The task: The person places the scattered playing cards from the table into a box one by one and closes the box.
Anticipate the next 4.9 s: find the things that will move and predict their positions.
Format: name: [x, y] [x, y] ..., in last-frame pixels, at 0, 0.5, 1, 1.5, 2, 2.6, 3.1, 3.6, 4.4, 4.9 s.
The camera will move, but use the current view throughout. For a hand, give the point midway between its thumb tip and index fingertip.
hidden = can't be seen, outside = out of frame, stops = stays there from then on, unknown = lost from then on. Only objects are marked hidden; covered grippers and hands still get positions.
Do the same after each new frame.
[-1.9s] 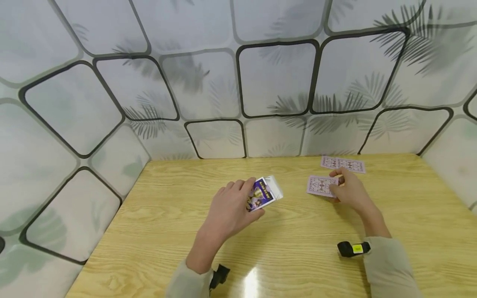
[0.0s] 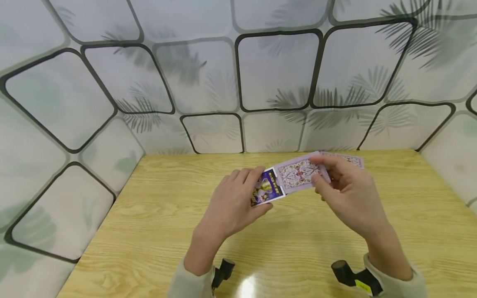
purple playing card box: [266, 188] [268, 189] [267, 187] [270, 187] [271, 187] [273, 187] [271, 186] [268, 184] [253, 182] [255, 183]
pink-backed playing card: [300, 173] [299, 176] [295, 177] [291, 178] [288, 178] [286, 175] hidden hidden hidden hidden
left hand: [267, 188] [269, 189] [267, 187] [270, 187] [272, 187] [274, 187] [271, 186] [266, 185] [254, 182] [254, 185]
right hand: [311, 169] [305, 173] [301, 171] [297, 173] [292, 174] [289, 175] [283, 181] [283, 180] [331, 154] [350, 165]

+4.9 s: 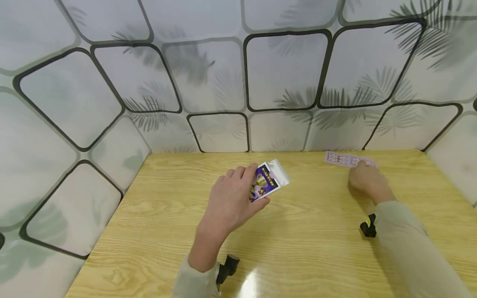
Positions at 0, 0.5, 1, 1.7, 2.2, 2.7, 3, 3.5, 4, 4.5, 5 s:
purple playing card box: [263, 182] [265, 184] [267, 186] [272, 189] [274, 191] [275, 192] [281, 195] [280, 195] [285, 199] [282, 192] [282, 191]
pink-backed playing card: [363, 162] [357, 176] [350, 190] [338, 200] [335, 183] [327, 172] [321, 178] [314, 188] [312, 191] [305, 179] [300, 179]
left hand: [262, 184] [264, 185] [267, 188] [270, 191] [273, 192] [275, 194] [281, 196] [281, 196] [286, 199] [281, 193] [281, 192]

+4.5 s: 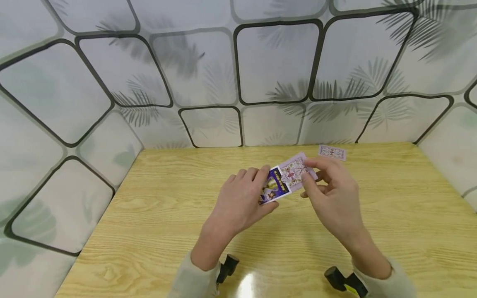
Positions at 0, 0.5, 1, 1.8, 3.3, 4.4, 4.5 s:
pink-backed playing card: [332, 152] [332, 152] [332, 152] [332, 152] [321, 199] [304, 192] [303, 195]
left hand: [273, 187] [273, 186] [273, 184] [268, 184] [263, 184] [270, 191] [270, 192]
right hand: [303, 170] [299, 173] [291, 179] [322, 153] [326, 198] [310, 174] [308, 176]

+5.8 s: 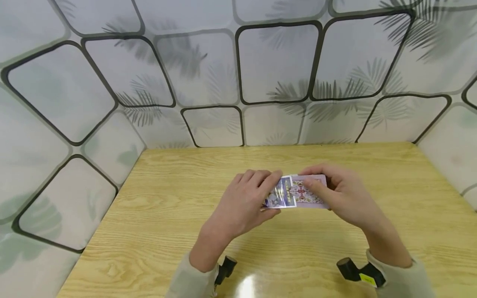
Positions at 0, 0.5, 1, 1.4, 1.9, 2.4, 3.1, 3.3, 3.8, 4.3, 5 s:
purple playing card box: [279, 193] [274, 183] [271, 180] [277, 181] [280, 193] stops
pink-backed playing card: [306, 190] [293, 171] hidden hidden hidden hidden hidden hidden hidden hidden hidden
left hand: [279, 192] [274, 183] [272, 179] [278, 177] [270, 172] [273, 172] [274, 175] stops
right hand: [302, 178] [300, 173] [287, 182] [286, 177] [292, 172] [291, 172] [291, 174] stops

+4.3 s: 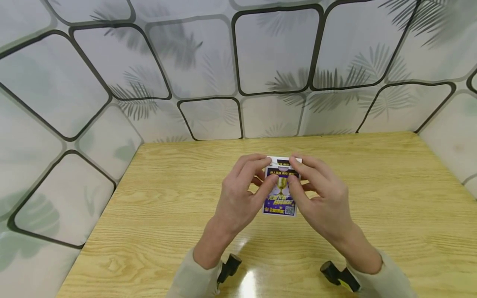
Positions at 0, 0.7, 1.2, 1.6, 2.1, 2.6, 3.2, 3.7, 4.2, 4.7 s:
purple playing card box: [281, 190] [280, 191] [281, 191] [281, 191] [281, 192] [282, 192] [277, 181] [284, 177] [276, 173] [277, 172]
left hand: [273, 170] [275, 172] [275, 171] [275, 170] [275, 171] [275, 173] [268, 163] [278, 177] [271, 173] [273, 172]

